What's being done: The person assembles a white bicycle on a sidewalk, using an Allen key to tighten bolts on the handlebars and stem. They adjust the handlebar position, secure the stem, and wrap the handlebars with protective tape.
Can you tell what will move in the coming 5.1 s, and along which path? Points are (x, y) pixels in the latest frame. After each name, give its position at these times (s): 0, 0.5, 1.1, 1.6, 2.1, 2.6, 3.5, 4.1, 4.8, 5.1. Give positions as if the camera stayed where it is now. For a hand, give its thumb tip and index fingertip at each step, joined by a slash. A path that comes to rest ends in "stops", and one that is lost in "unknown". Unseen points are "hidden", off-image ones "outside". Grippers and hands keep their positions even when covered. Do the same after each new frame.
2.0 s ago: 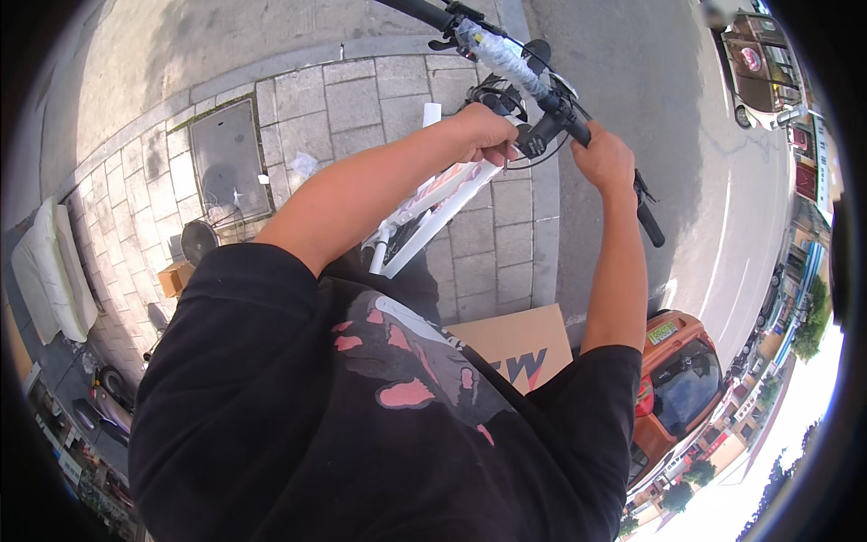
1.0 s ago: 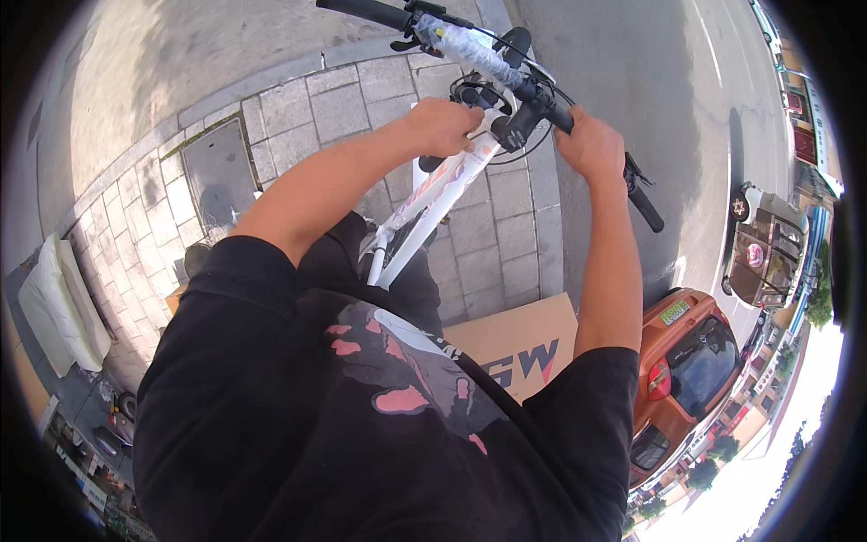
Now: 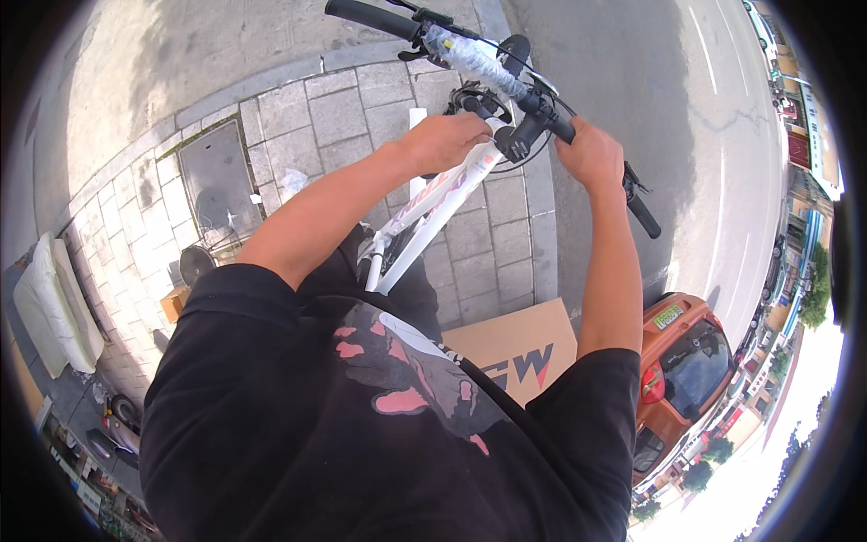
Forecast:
white bicycle: (463, 176) (457, 188) (456, 182) (452, 188) (456, 162) (457, 165) (461, 165) (477, 202) (439, 208) (434, 196)
silver Allen key: (488, 131) (487, 156) (492, 154) (491, 159) hidden hidden hidden hidden hidden hidden
left hand: (486, 142)/(487, 135) (498, 146)/(488, 160) (502, 147)/(491, 157) (493, 180)/(490, 163) (381, 125)/(383, 126) (346, 170)/(343, 168) outside/(374, 2) outside/(388, 7) (366, 18)/(370, 7) (361, 5)/(362, 3)
right hand: (562, 135)/(573, 135) (563, 135)/(574, 135) (562, 135)/(572, 134) (562, 136)/(574, 137) (563, 129)/(572, 128) (563, 131)/(573, 132) (558, 134)/(569, 139) (581, 166)/(588, 164) (551, 155)/(555, 153) (547, 139)/(552, 135)

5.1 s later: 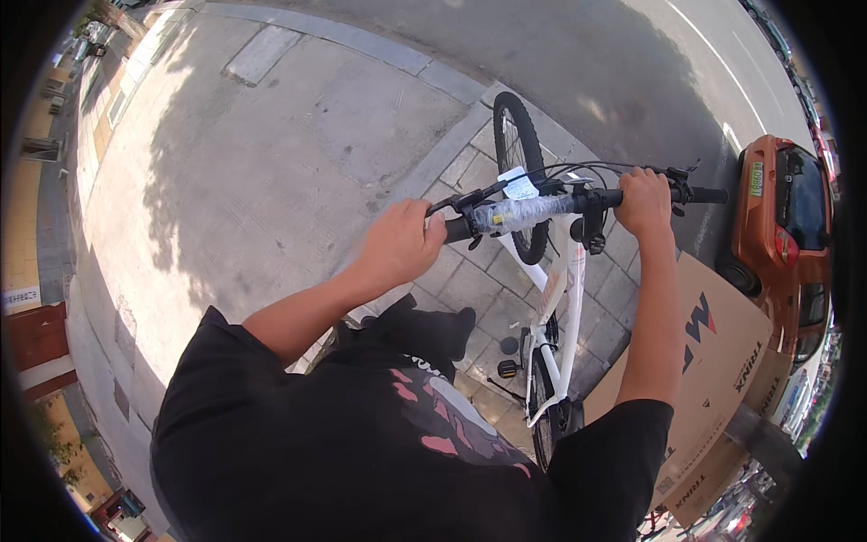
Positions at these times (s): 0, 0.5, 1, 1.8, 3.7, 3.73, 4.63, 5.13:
white bicycle: (562, 278) (570, 289) (550, 309) (550, 309) (550, 309) (550, 309) (558, 261) (555, 260)
silver Allen key: hidden hidden hidden (401, 100) (367, 214) (362, 220) (562, 267) (585, 264)
left hand: (440, 221)/(430, 212) (378, 199)/(386, 180) (288, 102)/(287, 104) (321, 75)/(324, 72) (620, 137)/(633, 150) (624, 151)/(635, 165) (582, 223)/(595, 217) (584, 224)/(600, 231)
right hand: (626, 198)/(627, 192) (657, 226)/(655, 209) (542, 74)/(552, 84) (394, 109)/(399, 111) (369, 208)/(367, 205) (361, 213)/(360, 211) (545, 273)/(547, 273) (565, 260)/(559, 261)

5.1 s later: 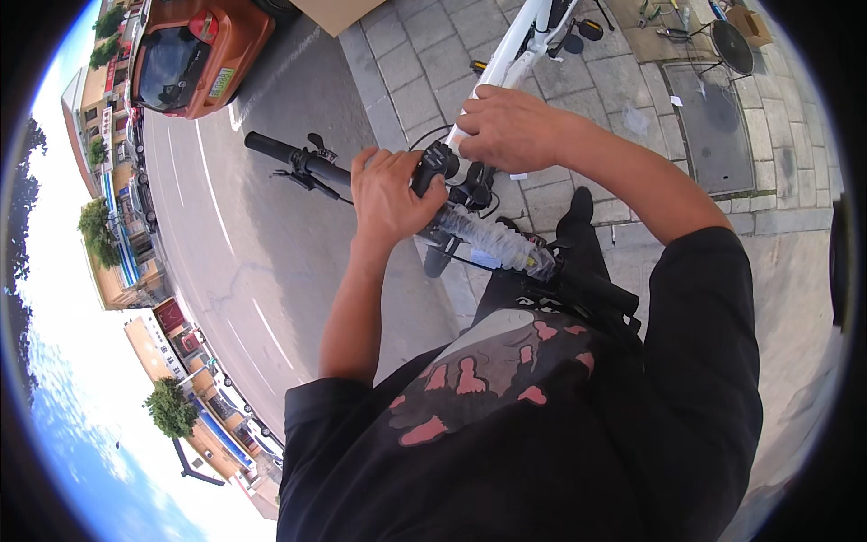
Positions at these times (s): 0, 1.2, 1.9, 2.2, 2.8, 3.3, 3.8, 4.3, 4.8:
white bicycle: (481, 108) (498, 86) (477, 148) (477, 132) (485, 114) (478, 99) (494, 77) stops
silver Allen key: (457, 131) (445, 133) (454, 128) (452, 130) (463, 129) (486, 137) (487, 152) (477, 135) (472, 137)
left hand: (436, 180)/(421, 159) (437, 181)/(426, 164) (439, 185)/(427, 168) (434, 185)/(425, 166) (455, 175)/(428, 176) (446, 166)/(422, 160) (439, 149)/(427, 124) (472, 158)/(421, 131) (473, 156)/(425, 136)
right hand: (478, 151)/(485, 152) (479, 141)/(478, 139) (463, 129)/(467, 130) (461, 133)/(470, 133) (470, 128)/(491, 131) (495, 145)/(510, 137) (498, 155)/(518, 146) (490, 140)/(501, 132) (495, 141)/(498, 134)

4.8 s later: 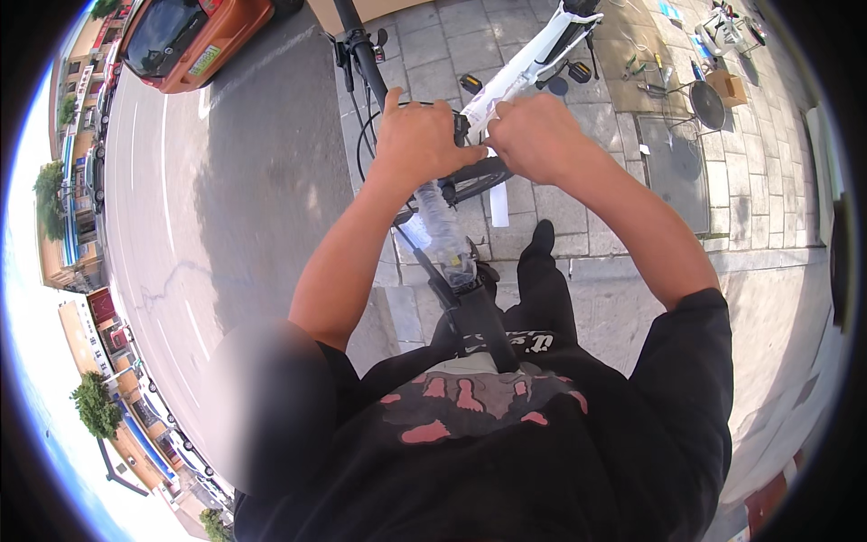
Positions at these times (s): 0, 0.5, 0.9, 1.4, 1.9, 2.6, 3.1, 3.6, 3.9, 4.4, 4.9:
white bicycle: (488, 102) (503, 85) (502, 82) (511, 77) (489, 103) (488, 111) (493, 105) (492, 100) (491, 102) (491, 101) (485, 106)
silver Allen key: (484, 137) hidden hidden hidden (490, 137) (477, 156) (482, 151) (483, 151) (479, 148) (482, 143) (490, 147)
left hand: (481, 156)/(434, 129) (459, 154)/(441, 127) (459, 156)/(447, 128) (465, 151)/(448, 127) (476, 155)/(436, 132) stops
right hand: (506, 145)/(509, 139) (481, 158)/(475, 155) (476, 157)/(467, 152) (484, 156)/(477, 145) (518, 129)/(520, 119) (479, 153)/(484, 156) (482, 158)/(493, 158) (494, 154)/(508, 150) (492, 147)/(511, 144) (492, 128)/(515, 141) (498, 122)/(512, 142)

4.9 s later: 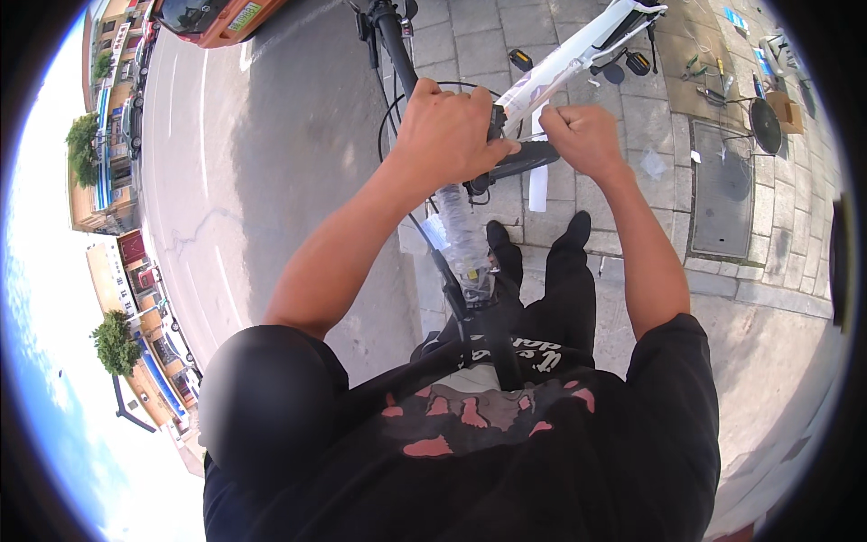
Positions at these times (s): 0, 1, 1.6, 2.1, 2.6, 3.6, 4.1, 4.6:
white bicycle: (528, 92) (538, 85) (537, 81) (540, 76) (532, 87) (526, 89) (520, 92) (533, 84)
silver Allen key: (531, 137) (533, 130) (521, 131) (520, 130) (523, 133) (529, 108) (556, 142) (605, 126)
left hand: (511, 149)/(470, 121) (516, 151)/(471, 112) (513, 146)/(473, 116) (510, 143)/(474, 116) (510, 141)/(471, 115) (457, 93)/(457, 89) (468, 80)/(478, 81) (501, 116)/(484, 90)
right hand: (541, 111)/(556, 134) (546, 110)/(560, 128) (535, 117)/(550, 124) (533, 112)/(543, 116) (531, 104)/(555, 123) (530, 116)/(563, 131) (565, 158)/(573, 164) (601, 147)/(603, 146)

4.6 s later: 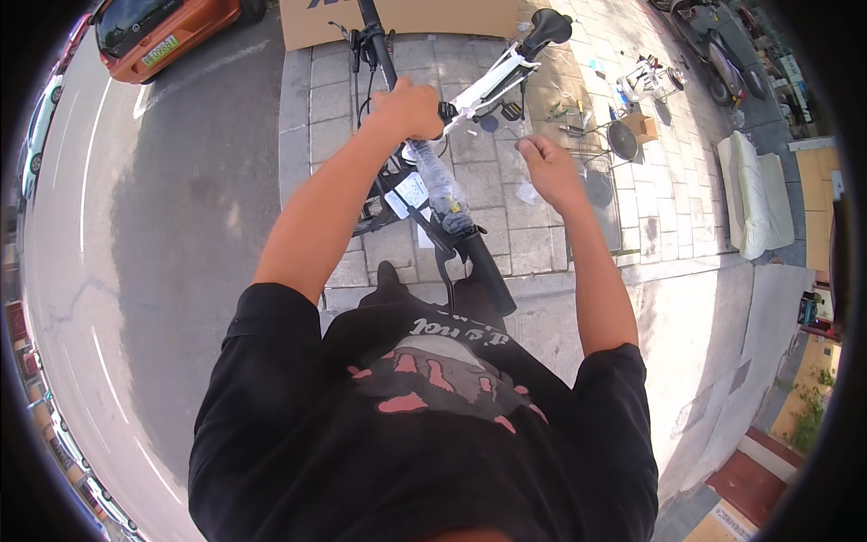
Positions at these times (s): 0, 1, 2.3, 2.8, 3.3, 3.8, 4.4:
silver Allen key: (522, 130) (424, 116) (422, 121) (433, 121) (456, 106) stops
left hand: (443, 129)/(425, 112) (430, 144)/(427, 105) (426, 148)/(427, 113) (435, 146)/(438, 111) (439, 141)/(447, 108) (441, 141)/(447, 111) (435, 152)/(424, 125)
right hand: (521, 143)/(518, 146) (439, 111)/(433, 120) (434, 121)/(427, 128) (444, 117)/(444, 129) (460, 108)/(472, 117) (460, 105)/(475, 114) (474, 107)/(475, 113)

